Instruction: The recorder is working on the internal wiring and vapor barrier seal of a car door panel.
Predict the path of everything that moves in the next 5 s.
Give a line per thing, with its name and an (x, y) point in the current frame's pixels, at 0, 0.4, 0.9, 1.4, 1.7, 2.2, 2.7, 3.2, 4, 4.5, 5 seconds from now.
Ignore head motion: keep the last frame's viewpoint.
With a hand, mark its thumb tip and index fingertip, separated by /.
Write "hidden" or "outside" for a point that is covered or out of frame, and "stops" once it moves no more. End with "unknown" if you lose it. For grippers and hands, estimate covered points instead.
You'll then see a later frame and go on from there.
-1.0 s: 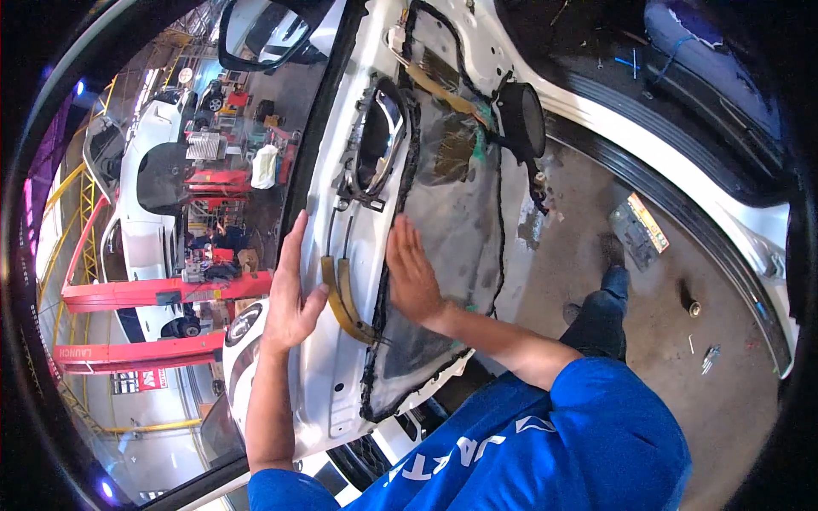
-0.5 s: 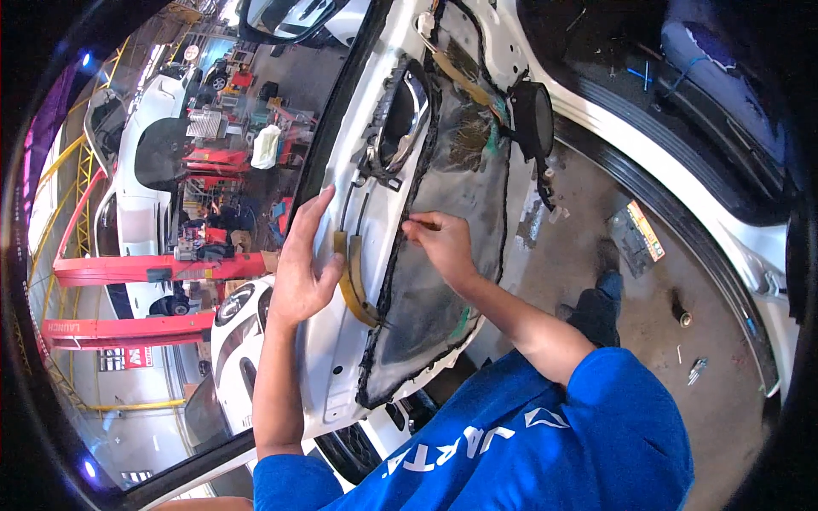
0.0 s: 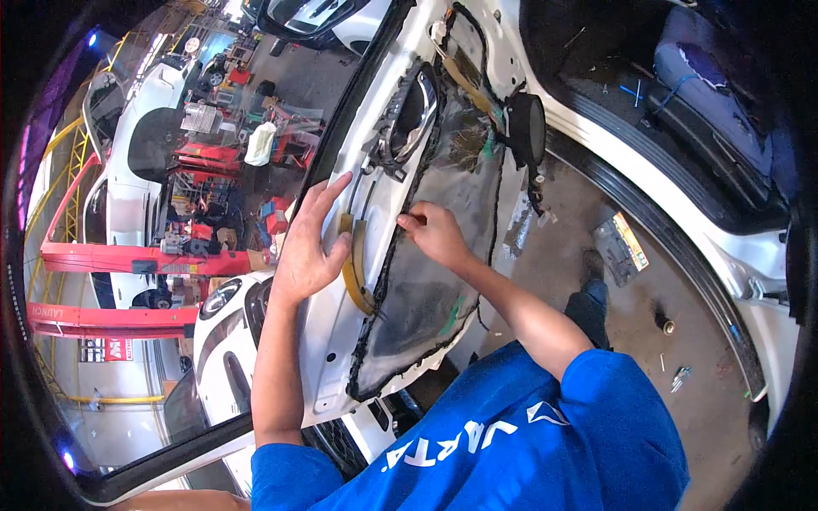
translucent gray plastic vapor barrier sheet: (437, 236) (439, 236) (436, 236) (447, 232) (448, 225) (450, 218) (450, 210) (449, 212) (443, 217) (432, 240) (435, 259)
left hand: (340, 242)/(344, 177) (342, 241)/(346, 176) (360, 235)/(345, 173) (403, 233)/(353, 172) (394, 225)/(352, 169) (413, 230)/(433, 234) (384, 231)/(406, 231) (381, 232)/(405, 231) (382, 241)/(405, 239) (369, 330)/(349, 311) (318, 318)/(288, 301)
right hand: (400, 219)/(410, 223) (401, 216)/(405, 223) (416, 219)/(428, 190) (400, 210)/(411, 132) (412, 200)/(414, 139) (422, 171)/(441, 135) (442, 148)/(442, 133) (448, 150)/(439, 124) (436, 154)/(429, 130) (422, 243)/(418, 218) (382, 262)/(399, 225)

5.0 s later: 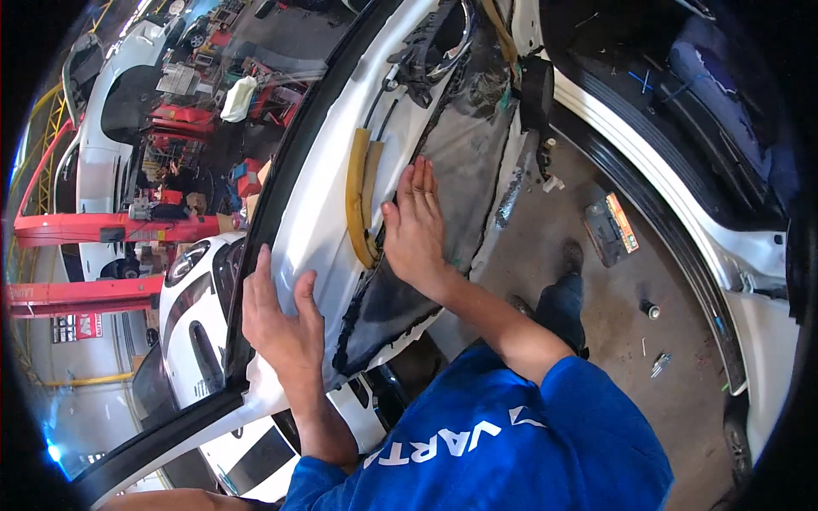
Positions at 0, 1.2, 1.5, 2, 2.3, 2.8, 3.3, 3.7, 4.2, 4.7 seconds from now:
translucent gray plastic vapor barrier sheet: (450, 204) (422, 236) (420, 248) (410, 258) (410, 258) (410, 254) (416, 243) (409, 265) (400, 280) (389, 292)
left hand: (307, 268)/(269, 245) (411, 261)/(410, 268) (387, 248)/(390, 266) (395, 272)/(375, 268) (387, 270)/(380, 267) (434, 271)/(406, 272) (394, 247)/(368, 252) (380, 294)/(350, 312) (371, 285)/(355, 301) (374, 310)/(353, 328)
right hand: (385, 206)/(410, 163) (409, 243)/(398, 221) (401, 232)/(396, 215) (407, 244)/(394, 239) (401, 239)/(395, 232) (399, 231)/(399, 189) (403, 219)/(396, 181) (401, 243)/(394, 207) (374, 267)/(362, 255) (375, 278)/(344, 265)

